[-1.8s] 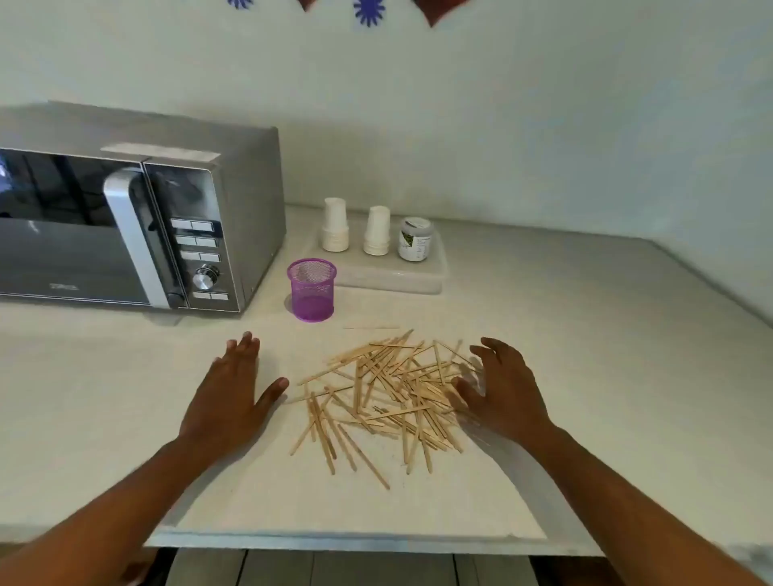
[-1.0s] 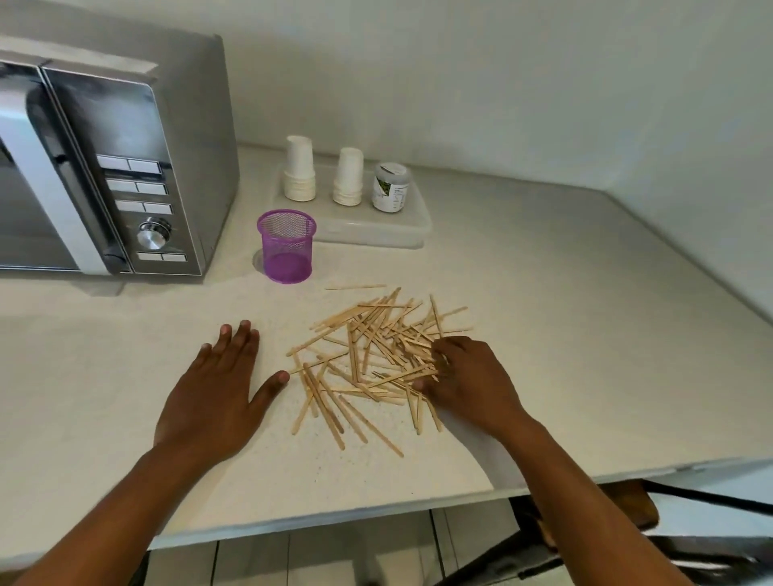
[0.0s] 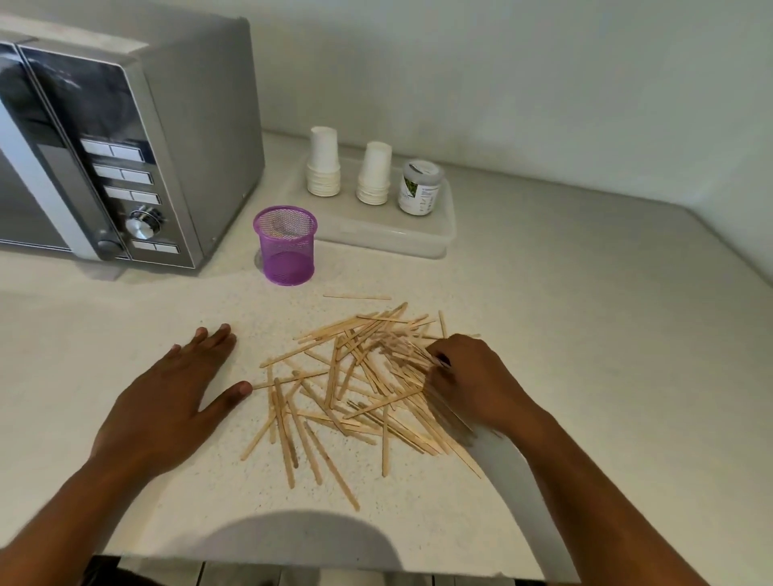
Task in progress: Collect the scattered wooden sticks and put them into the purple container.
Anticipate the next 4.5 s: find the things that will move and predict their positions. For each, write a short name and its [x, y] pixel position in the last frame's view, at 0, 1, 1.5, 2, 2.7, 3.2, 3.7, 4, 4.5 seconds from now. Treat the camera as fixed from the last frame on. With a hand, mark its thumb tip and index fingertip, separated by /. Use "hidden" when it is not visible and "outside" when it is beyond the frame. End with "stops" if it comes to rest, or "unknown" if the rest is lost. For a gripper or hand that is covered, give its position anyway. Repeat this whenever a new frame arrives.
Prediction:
bunch of wooden sticks: [418, 353] [427, 342] [441, 316] [430, 335] [373, 256] [297, 195] [280, 242] stops
left hand: [240, 384]/[233, 331] [237, 384]/[229, 329] [239, 385]/[230, 330] [243, 382]/[234, 328] [247, 356]/[245, 312] [249, 350]/[247, 311] stops
right hand: [434, 367]/[439, 378] [415, 315]/[410, 329] [437, 287]/[424, 291] [400, 305]/[420, 345] [370, 187]/[365, 228] [301, 126]/[288, 160] [291, 144]/[273, 166] [295, 183]/[288, 189] [305, 243]/[302, 230]

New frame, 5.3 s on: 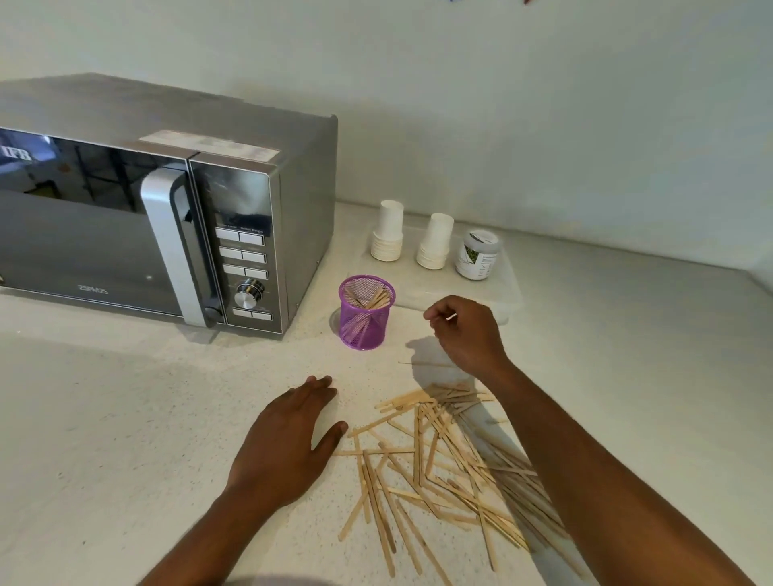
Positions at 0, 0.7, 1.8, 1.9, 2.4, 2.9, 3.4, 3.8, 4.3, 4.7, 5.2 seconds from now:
bunch of wooden sticks: hidden [448, 432] [421, 398] [419, 397] [414, 389] [464, 334] [481, 337] [454, 368] [466, 335] [401, 262] [372, 290]
right hand: [438, 318]/[425, 318] [443, 455]/[438, 402] [441, 412]/[441, 399] [439, 416]/[440, 401] [429, 411]/[432, 396] [459, 335]/[446, 335] [473, 323]/[470, 323] [446, 347]/[437, 342] [454, 280]/[461, 308] [403, 196]/[408, 226] [373, 235]/[367, 231]

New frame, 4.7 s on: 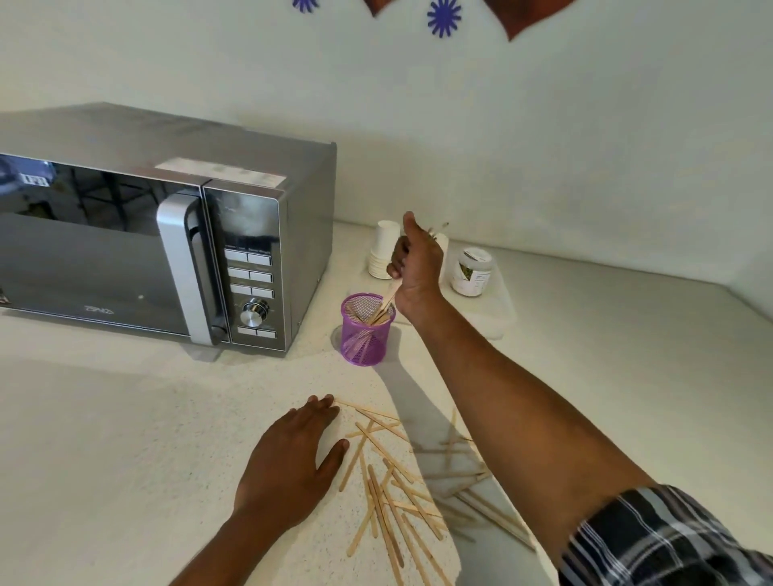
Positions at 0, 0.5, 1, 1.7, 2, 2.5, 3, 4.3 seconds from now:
bunch of wooden sticks: [401, 280] [372, 307] [367, 326] hidden hidden hidden hidden hidden
bunch of wooden sticks: hidden hidden hidden [509, 440] [480, 451] [465, 452] [453, 441] [461, 407]
right hand: [403, 218]/[407, 246] [373, 254]/[367, 251] [379, 274]/[377, 256] [526, 379]/[531, 379] [504, 421]/[487, 413] [491, 471]/[488, 423] [455, 481]/[462, 428] [479, 431]/[467, 412]

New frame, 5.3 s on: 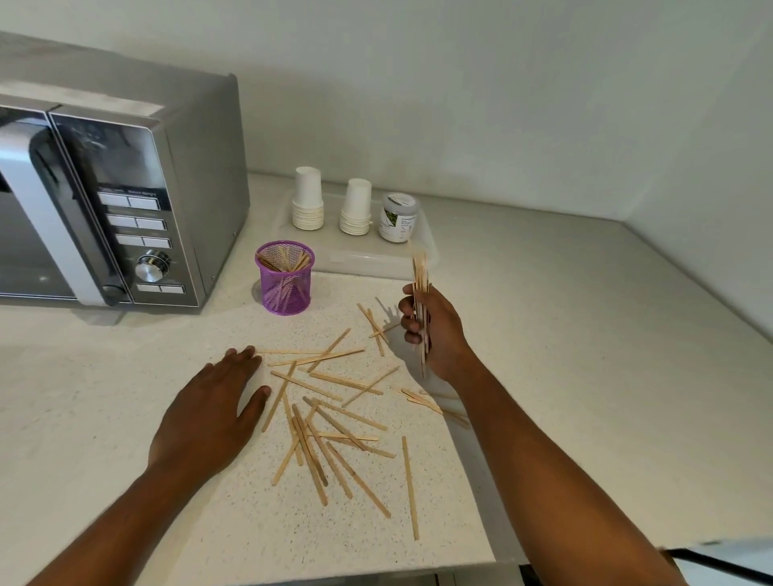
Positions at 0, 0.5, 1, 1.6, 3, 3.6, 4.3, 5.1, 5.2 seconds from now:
bunch of wooden sticks: [422, 302] [420, 305] [425, 306] [415, 325] [415, 314] [389, 297] [299, 220] [282, 275] hidden
left hand: [263, 387]/[256, 354] [263, 389]/[256, 353] [263, 387]/[255, 353] [265, 388]/[256, 353] [265, 389]/[257, 355] [266, 386]/[258, 353] [264, 378]/[251, 333] stops
right hand: [415, 294]/[404, 296] [412, 280]/[406, 288] [400, 276]/[402, 292] [394, 302]/[394, 328] [392, 292]/[403, 317] [376, 255]/[386, 283] [287, 173]/[292, 199] [264, 238]/[266, 250] [264, 237]/[262, 237]

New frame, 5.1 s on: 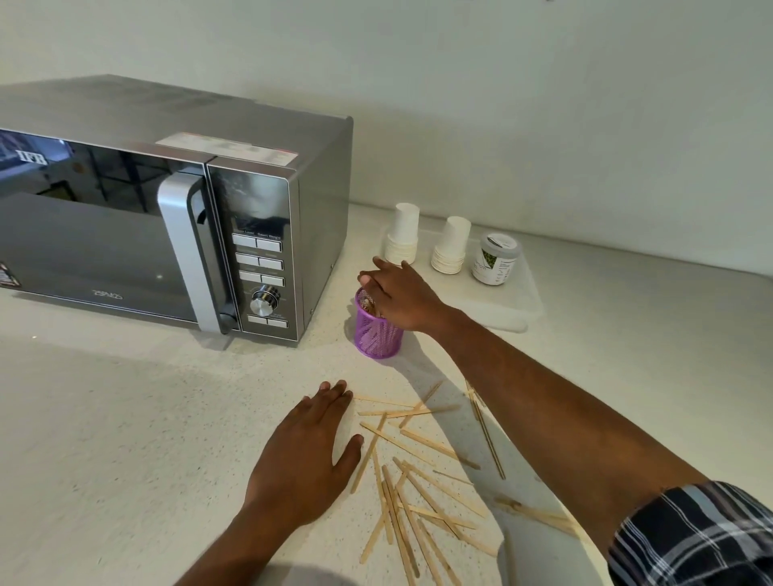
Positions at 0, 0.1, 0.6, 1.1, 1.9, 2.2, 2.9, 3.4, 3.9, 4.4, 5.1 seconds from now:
bunch of wooden sticks: [405, 501] [405, 501] [405, 501] [405, 501] [405, 501] [411, 497] [463, 489] [468, 471] [474, 464] [468, 467] [456, 465]
left hand: [360, 433]/[348, 378] [362, 432]/[348, 379] [363, 431]/[347, 378] [361, 432]/[346, 379] [361, 436]/[348, 387] [360, 440]/[350, 391] [358, 446]/[350, 395] [383, 490]/[379, 432] [499, 568]/[448, 472] [485, 582]/[449, 493] [549, 552]/[483, 482]
right hand: [366, 280]/[365, 289] [368, 279]/[363, 276] [361, 310]/[368, 260] [372, 309]/[384, 258] [418, 399]/[413, 387] [378, 487]/[375, 422] [479, 481]/[467, 448] [469, 509]/[495, 438] [541, 490]/[540, 479] [522, 446]/[510, 422] [461, 445]/[430, 441]

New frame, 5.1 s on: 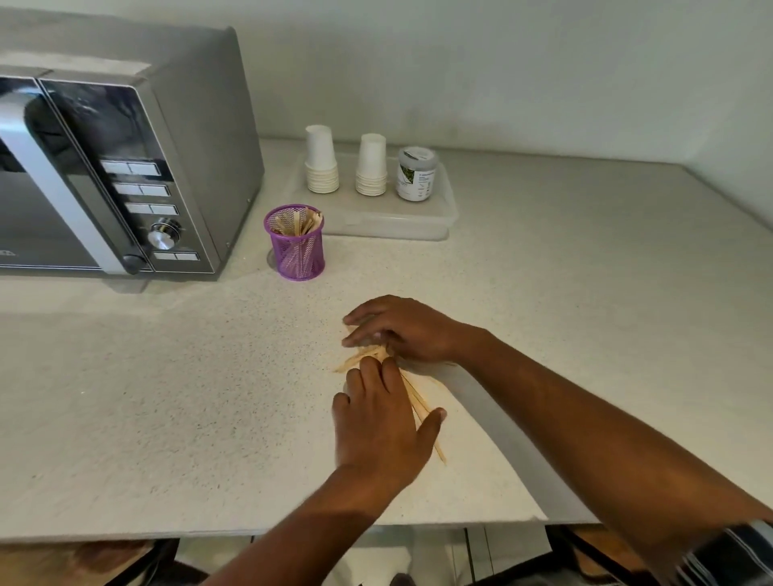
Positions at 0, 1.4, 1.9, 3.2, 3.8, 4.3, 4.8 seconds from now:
bunch of wooden sticks: [382, 360] [377, 343] [366, 337] [362, 329] [343, 264] [320, 263] [334, 293]
left hand: [444, 403]/[391, 362] [426, 359]/[355, 319] [380, 349]/[369, 301] [362, 331]/[355, 322] [349, 269]/[357, 265] [330, 245]/[339, 244] [344, 267]/[350, 272]
right hand: [376, 338]/[349, 340] [432, 339]/[449, 303] stops

